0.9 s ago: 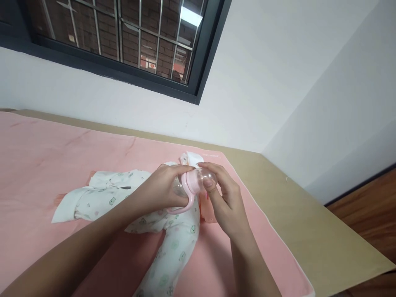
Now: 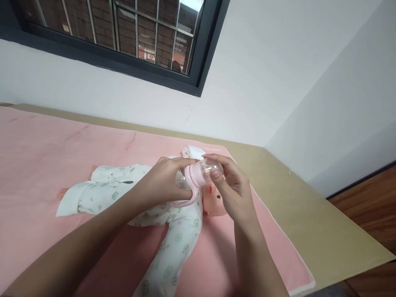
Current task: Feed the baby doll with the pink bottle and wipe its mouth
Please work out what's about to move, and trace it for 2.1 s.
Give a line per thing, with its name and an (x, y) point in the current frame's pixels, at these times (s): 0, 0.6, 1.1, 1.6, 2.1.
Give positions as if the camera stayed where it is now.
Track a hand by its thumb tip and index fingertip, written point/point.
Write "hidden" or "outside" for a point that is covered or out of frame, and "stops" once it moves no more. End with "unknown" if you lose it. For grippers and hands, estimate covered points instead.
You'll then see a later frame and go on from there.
pink baby bottle: (191, 176) (164, 149) (149, 139) (153, 149) (148, 149)
clear bottle cap: (213, 169) (233, 171) (229, 177) (231, 176) (232, 175)
left hand: (184, 190)/(199, 179) (169, 161)/(168, 146) (164, 147)/(151, 136) (155, 154)/(151, 142) (152, 155)/(145, 143)
right hand: (213, 169)/(208, 158) (228, 170)/(234, 163) (222, 176)/(230, 170) (225, 173)/(232, 169) (226, 172)/(234, 168)

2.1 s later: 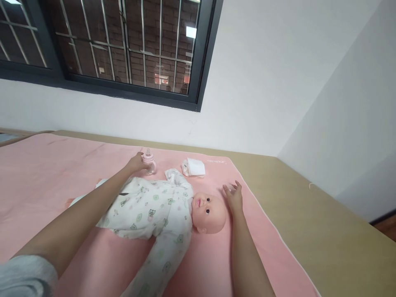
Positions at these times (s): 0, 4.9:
pink baby bottle: (148, 163) (158, 157)
clear bottle cap: (232, 189) (224, 191)
left hand: (150, 168)/(145, 157) (161, 161)/(160, 152)

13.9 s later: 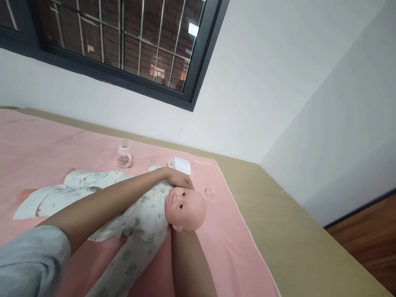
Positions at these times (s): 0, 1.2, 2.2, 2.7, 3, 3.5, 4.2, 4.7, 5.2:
white tissue: (182, 165) (182, 165) (182, 165) (182, 165) (182, 165) (191, 171) (174, 207) (168, 189) (171, 187)
left hand: (193, 192)/(191, 198) (202, 193)/(196, 198) (177, 188)/(181, 184) (167, 184)/(173, 175) (164, 183)/(171, 175) (168, 180)/(175, 169) (166, 200)/(175, 194) (163, 185)/(164, 186) (165, 190)/(167, 189)
right hand: (166, 182)/(167, 184) (204, 177)/(198, 171) (196, 180)/(190, 178) (194, 179)/(191, 176) (191, 179)/(189, 177) (205, 172)/(203, 169) (201, 182)/(191, 185) (178, 182)/(183, 170) (179, 177)/(183, 159)

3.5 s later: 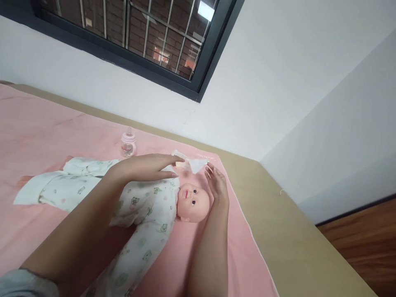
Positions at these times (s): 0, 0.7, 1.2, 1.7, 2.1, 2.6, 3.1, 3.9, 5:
white tissue: (197, 165) (183, 203) (177, 184) (180, 182) (176, 185) (179, 185) (182, 183) (179, 189) (183, 183)
left hand: (177, 175)/(183, 163) (177, 196)/(185, 190) (174, 181)/(174, 181) (177, 186)/(178, 185) (181, 182)/(183, 183) (171, 177)/(173, 186) (170, 179)/(173, 181) (169, 181)/(169, 187) (173, 178)/(173, 186)
right hand: (213, 168)/(210, 164) (217, 181)/(205, 183) (191, 178)/(195, 166) (192, 174)/(196, 154) (186, 171)/(191, 151) (202, 168)/(202, 165) (198, 172)/(197, 174) stops

